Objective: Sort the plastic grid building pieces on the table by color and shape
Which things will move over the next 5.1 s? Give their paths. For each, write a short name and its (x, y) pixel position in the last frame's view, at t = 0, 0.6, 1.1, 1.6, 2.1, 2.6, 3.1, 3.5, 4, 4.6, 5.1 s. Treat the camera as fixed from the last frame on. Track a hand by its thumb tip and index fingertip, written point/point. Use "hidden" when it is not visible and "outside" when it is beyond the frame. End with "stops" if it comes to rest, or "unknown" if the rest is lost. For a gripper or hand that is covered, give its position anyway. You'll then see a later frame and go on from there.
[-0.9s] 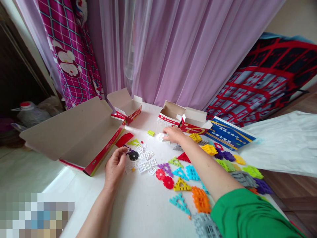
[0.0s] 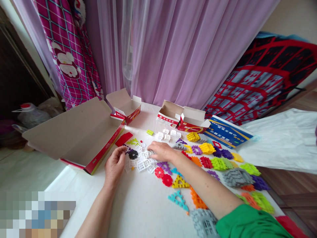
white square grid piece: (153, 160) (162, 151) (160, 151) (162, 150) (168, 137) (168, 137) hidden hidden hidden hidden hidden
white square grid piece: hidden hidden hidden hidden hidden hidden (147, 152) (157, 152) (164, 144) (167, 136) hidden
right hand: (151, 157)/(148, 151) (165, 154)/(160, 149) (162, 153)/(163, 150) (164, 152)/(162, 147) (169, 142)/(168, 137) (170, 138)/(169, 134) (150, 157)/(145, 150) (158, 151)/(161, 148) (164, 147)/(163, 143) (169, 138)/(168, 133) (149, 148)/(155, 144)

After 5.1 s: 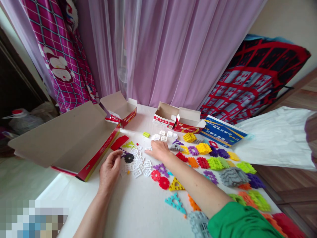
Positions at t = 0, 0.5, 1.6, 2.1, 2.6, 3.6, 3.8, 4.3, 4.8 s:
black gear piece: (129, 158) (129, 158) (130, 158) (145, 157) stops
white square grid piece: (148, 149) (157, 137) hidden hidden hidden hidden hidden hidden hidden
white square grid piece: hidden hidden hidden (153, 151) (157, 151) (157, 135) (157, 135) hidden hidden
left hand: (120, 156)/(121, 152) (120, 156)/(122, 152) (117, 156)/(120, 152) (126, 161)/(132, 158) (125, 159)/(129, 155) stops
right hand: (146, 151)/(151, 147) (158, 140)/(156, 132) (129, 158)/(124, 151) (156, 150)/(151, 147) (160, 154)/(155, 149) (159, 137)/(158, 133) (158, 137)/(158, 133) (150, 150)/(151, 148) (160, 148)/(156, 147)

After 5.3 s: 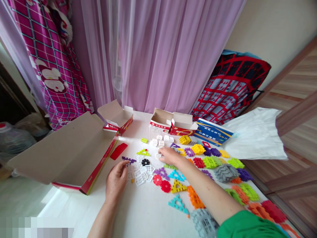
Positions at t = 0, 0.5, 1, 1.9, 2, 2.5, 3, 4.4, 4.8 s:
lime green triangle piece: (144, 153) (144, 153) (144, 153) (148, 151) (146, 148) (139, 146) stops
white square grid piece: (159, 156) (162, 142) hidden hidden hidden hidden hidden hidden hidden
white square grid piece: hidden hidden hidden hidden hidden hidden (147, 154) (156, 141) hidden
right hand: (161, 159)/(159, 155) (164, 144)/(164, 141) (161, 145)/(159, 142) (150, 156)/(150, 149) (148, 153)/(148, 146) (146, 153)/(141, 151) (147, 155)/(146, 151) (155, 143)/(156, 139) (145, 153)/(142, 150)

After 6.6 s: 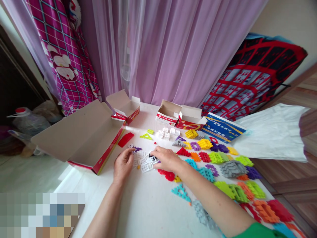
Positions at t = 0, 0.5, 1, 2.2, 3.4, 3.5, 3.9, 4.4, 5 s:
black gear piece: (151, 155) (151, 155) (151, 155) (153, 154) (148, 143) stops
white square grid piece: (154, 160) (161, 147) (162, 150) hidden hidden hidden hidden hidden hidden
white square grid piece: hidden hidden hidden hidden (153, 152) (156, 150) (162, 132) (160, 132) hidden
right hand: (154, 166)/(150, 156) (165, 148)/(163, 151) (165, 153)/(161, 149) (155, 159)/(152, 151) (154, 156)/(156, 154) (157, 152)/(159, 150) (163, 133)/(163, 131) (161, 135)/(157, 127) (162, 136)/(157, 131)

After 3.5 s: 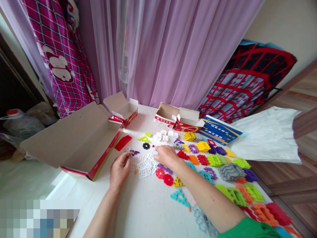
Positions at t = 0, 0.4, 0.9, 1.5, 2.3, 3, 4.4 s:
white square grid piece: (155, 153) (160, 135) (159, 135) hidden hidden hidden hidden
white square grid piece: hidden hidden hidden hidden (155, 160) (160, 148) hidden
right hand: (156, 155)/(157, 153) (162, 136)/(162, 134) (159, 138)/(155, 130) (161, 139)/(155, 134) (157, 163)/(157, 158) (167, 151)/(164, 151) (154, 148)/(153, 147)

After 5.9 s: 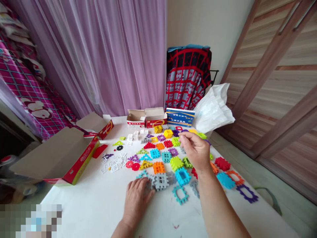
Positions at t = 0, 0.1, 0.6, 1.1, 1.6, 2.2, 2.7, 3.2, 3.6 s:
gray square grid piece: (150, 181) (150, 180) (140, 179) (143, 181) (158, 176) (164, 179) (162, 178) (160, 180) (159, 180)
left hand: (152, 189)/(149, 182) (150, 189)/(149, 184) (137, 182)/(138, 178) (143, 182)/(144, 178) (158, 181)/(162, 176) (158, 187)/(162, 183) (141, 184)/(145, 178) (142, 189)/(149, 180) (146, 191)/(151, 181)
right hand: (181, 137)/(178, 136) (187, 136)/(184, 134) (174, 176)/(174, 183) (168, 177)/(168, 181) (174, 172)/(174, 180) (166, 188)/(157, 174) (164, 186)/(160, 172) (163, 187)/(158, 175) (163, 181)/(159, 173)

